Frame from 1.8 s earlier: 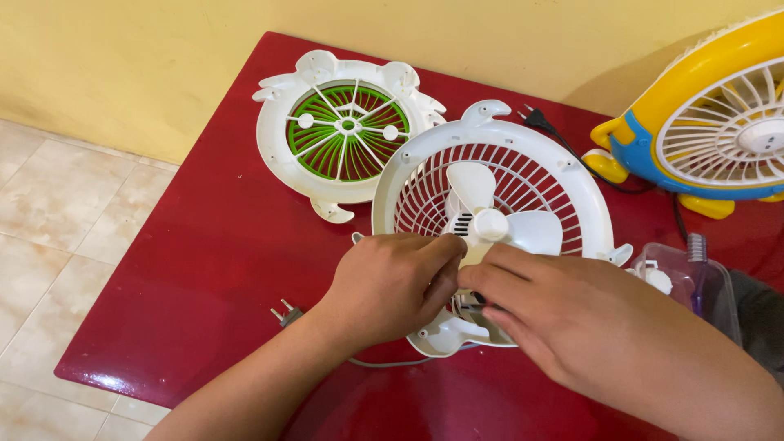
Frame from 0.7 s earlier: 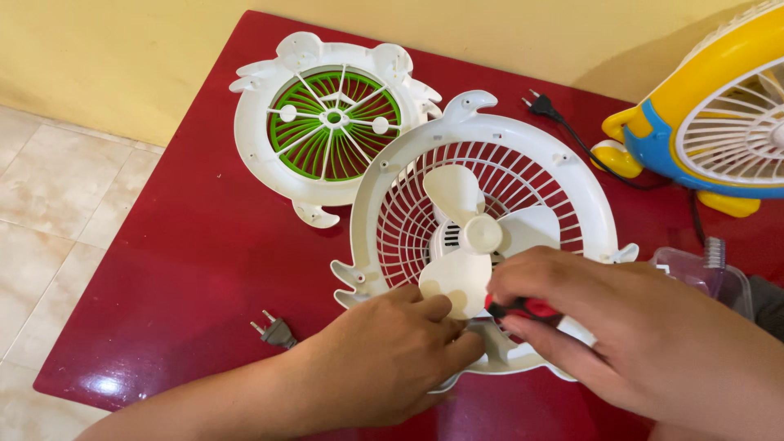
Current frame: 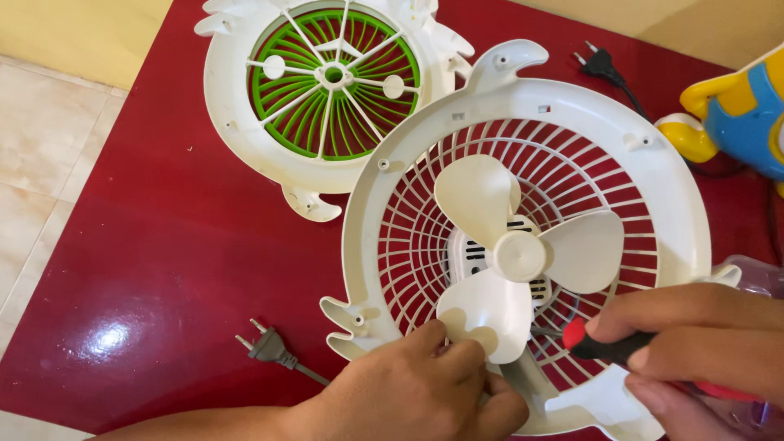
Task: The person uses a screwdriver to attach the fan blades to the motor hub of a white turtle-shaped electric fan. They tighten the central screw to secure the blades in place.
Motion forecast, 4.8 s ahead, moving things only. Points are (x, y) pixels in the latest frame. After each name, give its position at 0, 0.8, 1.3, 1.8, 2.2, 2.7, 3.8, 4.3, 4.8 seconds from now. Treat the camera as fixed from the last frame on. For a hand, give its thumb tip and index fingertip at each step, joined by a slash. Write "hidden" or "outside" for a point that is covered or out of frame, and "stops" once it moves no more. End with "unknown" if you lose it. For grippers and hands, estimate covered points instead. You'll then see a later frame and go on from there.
red and black screwdriver: (619, 349) (598, 344) (535, 353) (543, 358) (515, 356) (540, 355) (538, 374) (535, 370) (519, 375)
left hand: (478, 401)/(473, 393) (478, 407)/(475, 396) (476, 396)/(463, 394) (462, 409)/(464, 391) (466, 417)/(484, 382) (473, 405)/(480, 382) (462, 396)/(471, 378) (458, 405)/(474, 382) (458, 403)/(476, 370)
right hand: (638, 377)/(655, 363) (616, 369)/(628, 357) (555, 410)/(559, 378) (511, 397)/(545, 330) (503, 392)/(516, 338) (554, 398)/(537, 353) (569, 400)/(504, 356) (549, 408)/(506, 354) (519, 409)/(489, 360)

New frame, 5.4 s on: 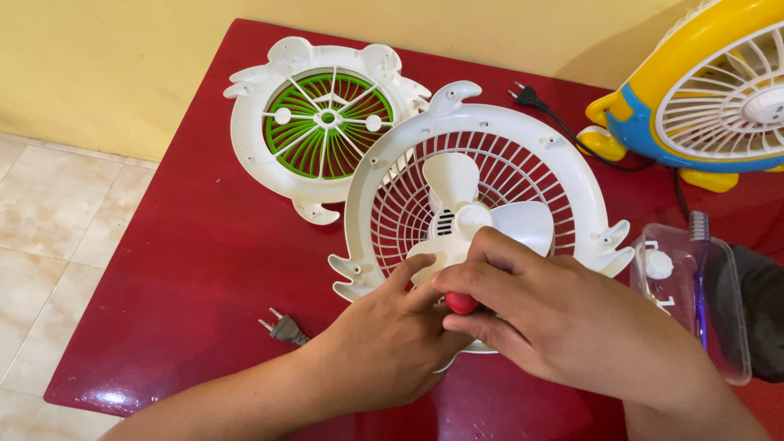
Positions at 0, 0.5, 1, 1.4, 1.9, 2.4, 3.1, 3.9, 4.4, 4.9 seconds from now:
red and black screwdriver: (461, 301) (490, 311) (547, 280) (520, 274) (509, 273) (509, 282) (509, 292) (517, 296) (505, 272) (516, 295)
left hand: (448, 349)/(446, 330) (451, 354)/(458, 324) (455, 353)/(457, 328) (454, 346)/(457, 325) (456, 342)/(460, 322) (454, 345)/(453, 329) (455, 343)/(459, 325) (456, 342)/(456, 326) (454, 342)/(464, 317) (452, 344)/(456, 325)
right hand: (457, 334)/(452, 286) (477, 341)/(458, 287) (549, 313)/(534, 258) (523, 305)/(509, 260) (499, 309)/(507, 251) (559, 322)/(526, 268) (544, 323)/(539, 257) (523, 322)/(496, 270) (518, 341)/(493, 249) (518, 321)/(483, 245)

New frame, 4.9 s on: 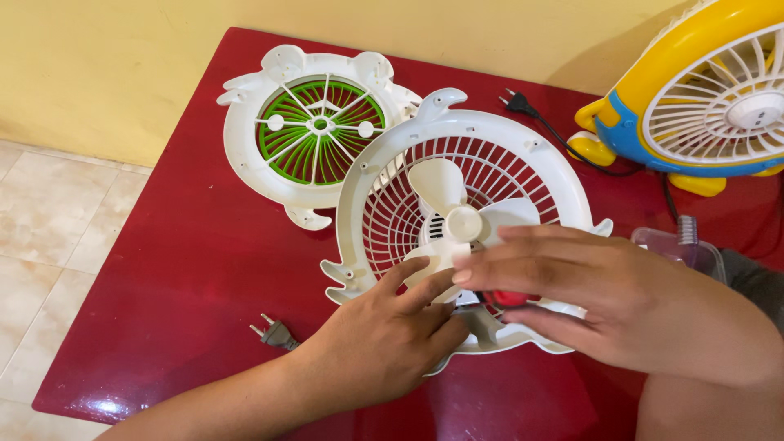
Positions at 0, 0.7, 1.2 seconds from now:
red and black screwdriver: (505, 298) (505, 287) (554, 319)
white turtle-shaped fan body with blades: (463, 228) (462, 236) (517, 289)
left hand: (445, 348)/(449, 329) (449, 357)/(452, 334) (504, 425)/(487, 390)
right hand: (507, 324)/(471, 249) (489, 320)/(467, 226) (535, 366)/(531, 299)

